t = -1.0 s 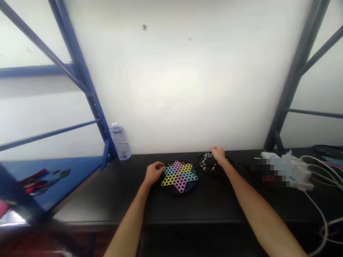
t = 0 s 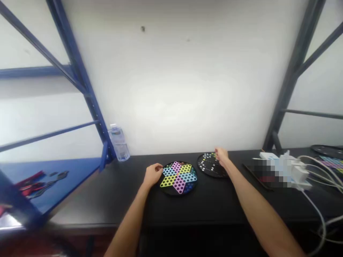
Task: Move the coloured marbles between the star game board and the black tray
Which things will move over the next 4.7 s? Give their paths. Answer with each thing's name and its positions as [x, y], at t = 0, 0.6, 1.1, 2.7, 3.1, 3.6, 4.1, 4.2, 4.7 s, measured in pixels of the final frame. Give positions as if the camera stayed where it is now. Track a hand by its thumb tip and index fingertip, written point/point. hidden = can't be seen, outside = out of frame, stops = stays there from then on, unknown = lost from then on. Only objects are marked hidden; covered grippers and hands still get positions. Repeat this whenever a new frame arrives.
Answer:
right hand: [215, 148]/[216, 151] [207, 154]/[208, 154] [217, 148]/[216, 152] [215, 149]/[215, 150] [208, 155]/[209, 154] [210, 153]/[210, 153] [212, 149]/[211, 153] [209, 151]/[210, 154] [205, 155]/[206, 153]

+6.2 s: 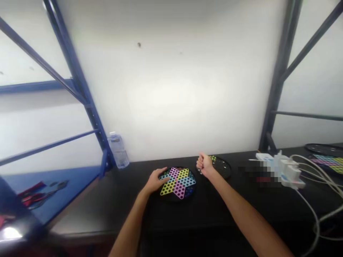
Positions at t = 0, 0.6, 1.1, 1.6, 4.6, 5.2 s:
left hand: [168, 179]/[167, 168] [166, 176]/[168, 172] [172, 176]/[168, 178] [175, 181]/[171, 181] [163, 170]/[165, 171] [163, 170]/[165, 171]
right hand: [200, 153]/[204, 160] [177, 160]/[181, 169] [182, 160]/[185, 167] [188, 157]/[192, 164] [189, 158]/[190, 164] [190, 157]/[189, 163]

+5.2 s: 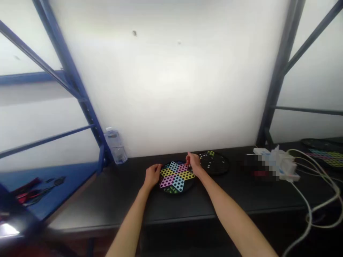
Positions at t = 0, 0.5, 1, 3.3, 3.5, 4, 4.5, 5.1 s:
right hand: [189, 152]/[187, 158] [190, 151]/[189, 156] [217, 156]/[216, 152] [217, 147]/[218, 152] [212, 151]/[214, 152] [211, 153]/[213, 154] [220, 144]/[218, 146] [211, 153]/[212, 150]

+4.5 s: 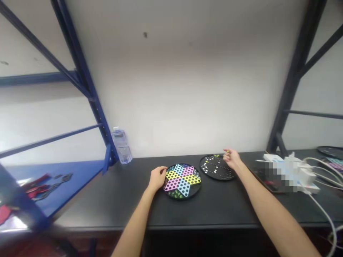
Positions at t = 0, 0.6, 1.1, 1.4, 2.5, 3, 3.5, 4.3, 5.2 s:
left hand: [165, 170]/[169, 169] [165, 170]/[168, 169] [165, 170]/[168, 169] [165, 169]/[168, 169] [165, 170]/[168, 169] [164, 169]/[168, 168] [165, 169]/[168, 168] [165, 170]/[169, 169] [166, 171]/[163, 178]
right hand: [228, 148]/[226, 150] [218, 157]/[219, 154] [225, 146]/[225, 148] [228, 146]/[230, 151] [217, 157]/[218, 157] [225, 146]/[224, 148] [215, 153]/[218, 156] [210, 151]/[213, 154] [225, 152]/[228, 158]

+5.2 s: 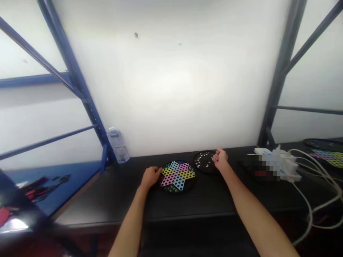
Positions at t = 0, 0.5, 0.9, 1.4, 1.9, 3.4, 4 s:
round black tray lid with blue patterned top: [210, 162] [210, 162] [210, 162] [210, 162] [210, 162] [187, 157] [187, 171]
left hand: [162, 168]/[159, 175] [163, 169]/[160, 179] [164, 170]/[160, 181] [164, 170]/[160, 180] [164, 170]/[160, 180] [163, 160]/[167, 165] [172, 168]/[172, 164]
right hand: [217, 148]/[220, 153] [199, 149]/[201, 156] [188, 155]/[192, 164] [188, 156]/[190, 165] [195, 152]/[193, 159] [202, 147]/[201, 150] [198, 159]/[197, 159]

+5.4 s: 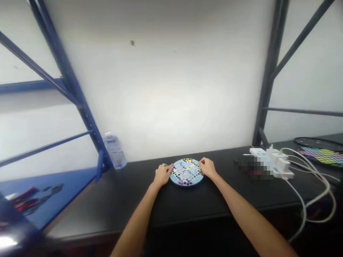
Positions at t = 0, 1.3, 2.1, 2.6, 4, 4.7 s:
left hand: [172, 167]/[173, 165] [160, 172]/[158, 167] [157, 173]/[158, 169] stops
right hand: [201, 161]/[201, 164] [208, 165]/[210, 159] [214, 162]/[212, 162] stops

